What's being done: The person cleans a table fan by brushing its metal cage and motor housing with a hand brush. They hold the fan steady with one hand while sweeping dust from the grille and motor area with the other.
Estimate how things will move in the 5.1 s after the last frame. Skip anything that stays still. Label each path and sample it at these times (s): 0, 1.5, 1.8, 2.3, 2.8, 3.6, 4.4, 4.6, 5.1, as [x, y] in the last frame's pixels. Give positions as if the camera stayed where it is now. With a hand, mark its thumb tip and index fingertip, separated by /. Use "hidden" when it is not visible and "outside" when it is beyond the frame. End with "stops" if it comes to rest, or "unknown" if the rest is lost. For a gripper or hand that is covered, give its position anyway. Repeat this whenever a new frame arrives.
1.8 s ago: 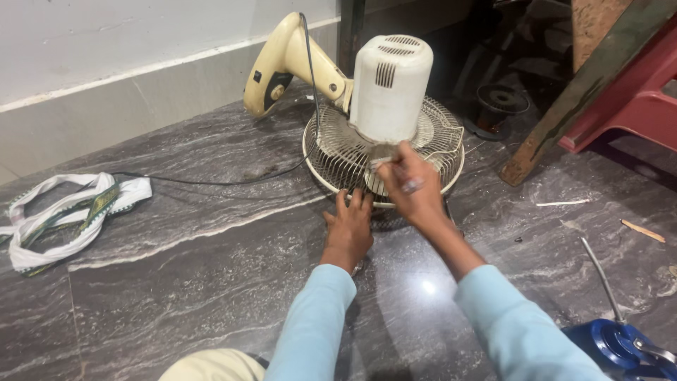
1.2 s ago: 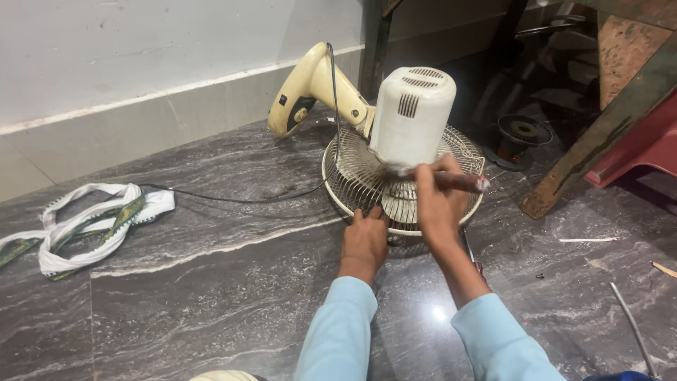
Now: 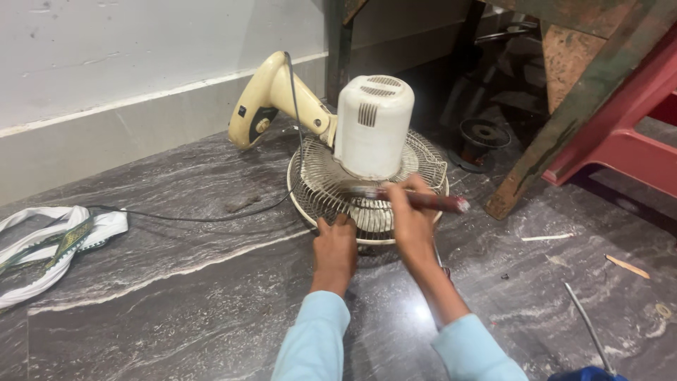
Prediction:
paintbrush with dark red handle: [402, 197] [419, 193] [440, 180] [417, 188] [419, 187] [435, 189] [467, 187] [410, 217] [420, 220]
left hand: [345, 246]/[350, 234] [349, 246]/[355, 233] [346, 248]/[353, 234] [346, 246]/[353, 231] [342, 250]/[349, 229] [346, 257]/[353, 231] stops
right hand: [390, 182]/[393, 196] [410, 183]/[405, 191] [431, 174]/[430, 179] [407, 181]/[403, 186] [408, 182]/[403, 189] [423, 181]/[419, 188] [452, 178]/[444, 183] [391, 210]/[386, 219] [407, 208]/[400, 218]

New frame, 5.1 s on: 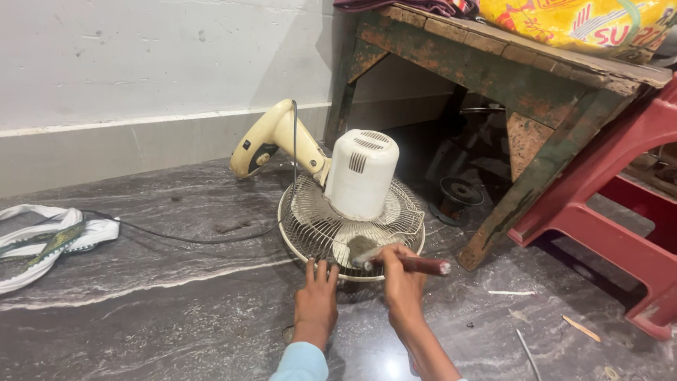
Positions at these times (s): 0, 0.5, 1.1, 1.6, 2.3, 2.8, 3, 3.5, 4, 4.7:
paintbrush with dark red handle: [397, 261] [368, 266] [341, 268] [339, 272] [435, 213] [440, 215] [442, 222] [425, 232] [420, 238] [425, 233]
left hand: [322, 297]/[333, 264] [335, 289]/[330, 266] [329, 292]/[330, 270] [325, 300]/[332, 266] [325, 311]/[335, 271] [326, 308]/[335, 272] [324, 306]/[333, 271] [329, 306]/[337, 270] [330, 311]/[336, 269] [351, 276]/[332, 232]
right hand: [386, 249]/[379, 258] [369, 256]/[362, 259] [334, 262]/[326, 268] [333, 268]/[328, 273] [424, 204]/[421, 214] [428, 206]/[423, 211] [430, 214]/[424, 219] [413, 222]/[407, 230] [416, 218]/[409, 220] [414, 222]/[404, 235]

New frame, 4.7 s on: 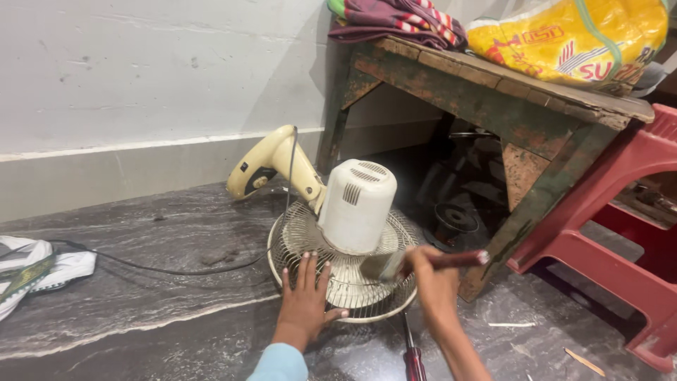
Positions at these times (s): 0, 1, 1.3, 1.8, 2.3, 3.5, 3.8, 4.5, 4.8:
paintbrush with dark red handle: [423, 264] [404, 266] [425, 256] [413, 261] [401, 285] [400, 278] [413, 275] [351, 269] [425, 282]
left hand: [346, 308]/[326, 261] [348, 308]/[327, 264] [352, 308]/[330, 265] [349, 311]/[335, 266] [337, 312]/[335, 272] [331, 324]/[337, 276] [353, 334]/[347, 277] [326, 315]/[321, 288] [321, 341]/[320, 309]
right hand: [411, 252]/[401, 266] [396, 256]/[391, 269] [417, 239]/[413, 247] [405, 250]/[401, 264] [395, 273]/[404, 263] [390, 272]/[390, 269] [403, 268]/[399, 264] [345, 262]/[338, 265] [418, 264]/[413, 265]

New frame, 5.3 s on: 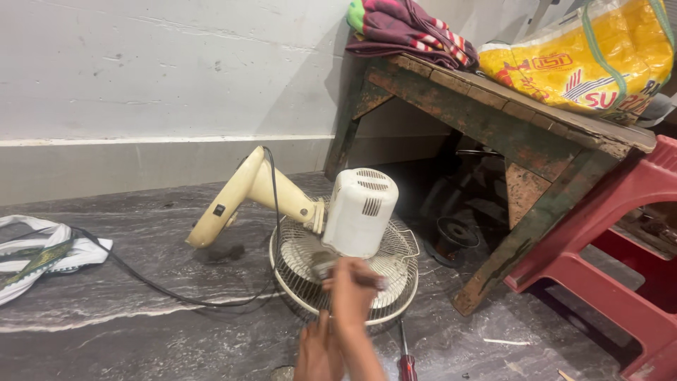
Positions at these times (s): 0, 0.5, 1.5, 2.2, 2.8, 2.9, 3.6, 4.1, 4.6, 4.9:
paintbrush with dark red handle: [347, 273] [339, 273] [406, 296] [386, 293] [361, 280] [343, 276] [319, 281] [348, 283] [374, 277] [365, 277]
left hand: [333, 344]/[340, 317] [346, 330]/[340, 307] [340, 316]/[286, 282] [326, 334]/[302, 296] [327, 319]/[299, 292] [327, 318]/[300, 292] [329, 297]/[308, 273] [322, 308]/[301, 289] [321, 332]/[300, 292] [319, 333]/[300, 290]
right hand: [344, 261]/[341, 264] [337, 261]/[336, 265] [402, 283]/[397, 288] [384, 277]/[384, 281] [352, 273]/[356, 276] [336, 264]/[342, 270] [311, 269]/[312, 274] [342, 271]/[346, 275] [367, 265]/[364, 267] [362, 266]/[361, 263]

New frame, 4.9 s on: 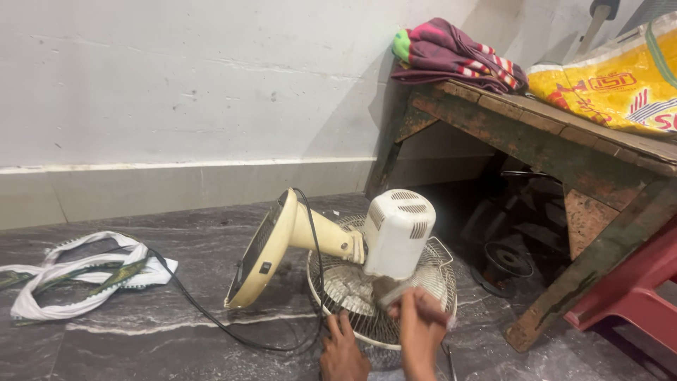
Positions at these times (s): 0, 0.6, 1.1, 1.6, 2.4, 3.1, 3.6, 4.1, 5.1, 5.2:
paintbrush with dark red handle: [410, 302] [385, 289] [398, 279] [398, 297] [401, 295] [411, 298] [402, 293] [431, 291] [433, 323] [448, 314]
left hand: [360, 357]/[342, 310] [362, 360]/[343, 310] [364, 361]/[343, 312] [364, 362]/[346, 315] [356, 362]/[343, 313] [359, 365]/[346, 316] [363, 359]/[351, 319] [358, 356]/[350, 316] [348, 364]/[342, 312] [357, 366]/[345, 313]
right hand: [408, 290]/[406, 287] [372, 290]/[368, 283] [388, 289]/[378, 280] [395, 307]/[388, 298] [398, 316]/[394, 300] [407, 284]/[396, 289] [390, 283]/[386, 282] [423, 284]/[417, 279] [432, 312]/[421, 326] [435, 297]/[424, 306]

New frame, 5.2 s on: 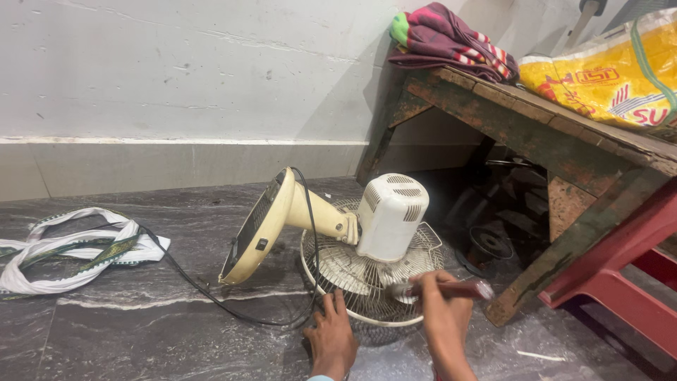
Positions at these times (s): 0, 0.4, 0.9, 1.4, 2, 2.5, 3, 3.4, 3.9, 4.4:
paintbrush with dark red handle: [436, 291] [426, 289] [422, 280] [414, 299] [384, 307] [449, 293] [414, 286] [412, 284] [400, 284] [433, 298]
left hand: [346, 341]/[335, 291] [347, 342]/[333, 291] [345, 340]/[333, 291] [346, 337]/[332, 290] [342, 333]/[333, 291] [373, 341]/[344, 297] [364, 332]/[361, 291] [351, 333]/[356, 292] [353, 328]/[363, 287] [353, 334]/[363, 291]
right hand: [424, 276]/[413, 284] [422, 275]/[413, 290] [415, 267]/[406, 272] [400, 284]/[394, 285] [366, 291]/[363, 287] [442, 280]/[434, 279] [403, 276]/[399, 275] [399, 276]/[395, 276] [386, 272]/[387, 269] [428, 286]/[427, 283]

